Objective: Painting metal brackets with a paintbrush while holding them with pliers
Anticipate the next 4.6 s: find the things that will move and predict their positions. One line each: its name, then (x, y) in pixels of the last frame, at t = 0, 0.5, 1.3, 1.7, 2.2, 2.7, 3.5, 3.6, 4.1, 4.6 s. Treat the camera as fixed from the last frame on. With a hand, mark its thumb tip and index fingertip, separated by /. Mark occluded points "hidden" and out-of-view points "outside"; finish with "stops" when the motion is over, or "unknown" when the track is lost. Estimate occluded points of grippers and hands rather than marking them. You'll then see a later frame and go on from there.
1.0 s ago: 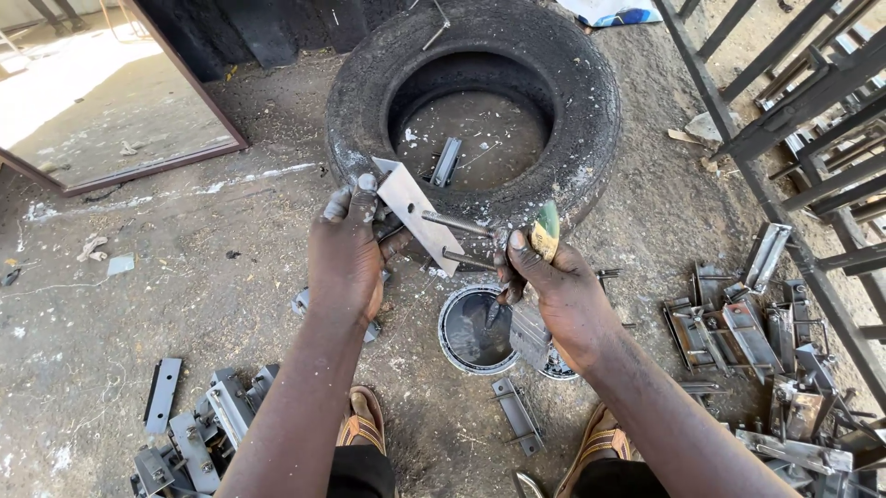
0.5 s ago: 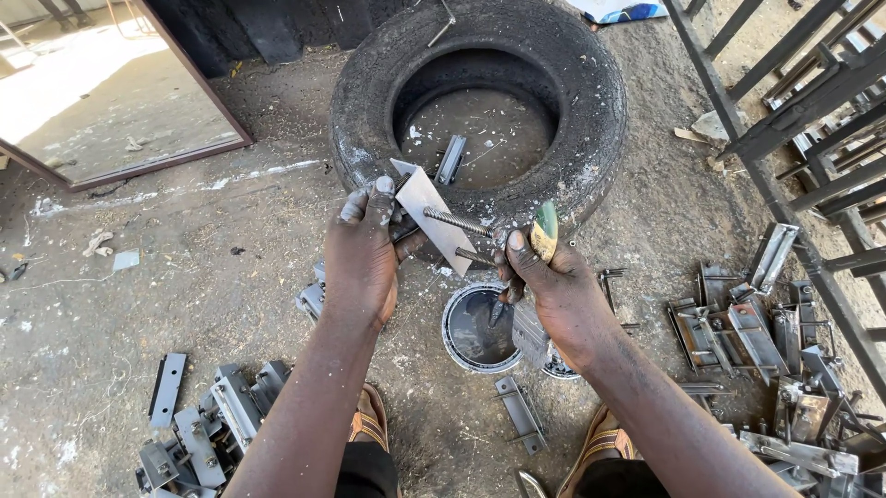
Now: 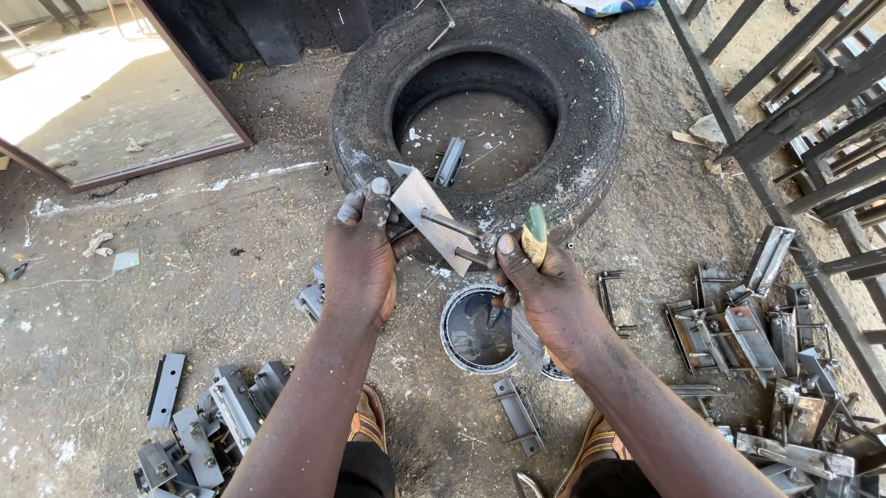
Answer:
grey metal angle bracket with bolts: (433, 219) (446, 222) (463, 233) (471, 236) (456, 232) (469, 251) (481, 292) (481, 292) (470, 273) (482, 286)
paintbrush with green-tipped yellow handle: (530, 281) (532, 281) (543, 272) (556, 272) (518, 285) (528, 278) (531, 300) (533, 303) (582, 284) (548, 295)
left hand: (384, 182)/(395, 195) (413, 191)/(424, 208) (433, 218)/(441, 230) (437, 220)/(446, 232) (422, 225)/(430, 236) (465, 235)/(472, 252) (462, 287)/(457, 254) (463, 288)/(459, 263) (455, 278)/(458, 251) (473, 278)/(481, 248)
right hand: (503, 239)/(491, 263) (513, 243)/(500, 255) (526, 234)/(518, 252) (534, 234)/(529, 239) (482, 270)/(512, 209) (504, 275)/(520, 234) (489, 293)/(510, 282) (490, 293)/(509, 281) (515, 262)/(514, 230) (477, 311)/(468, 252)

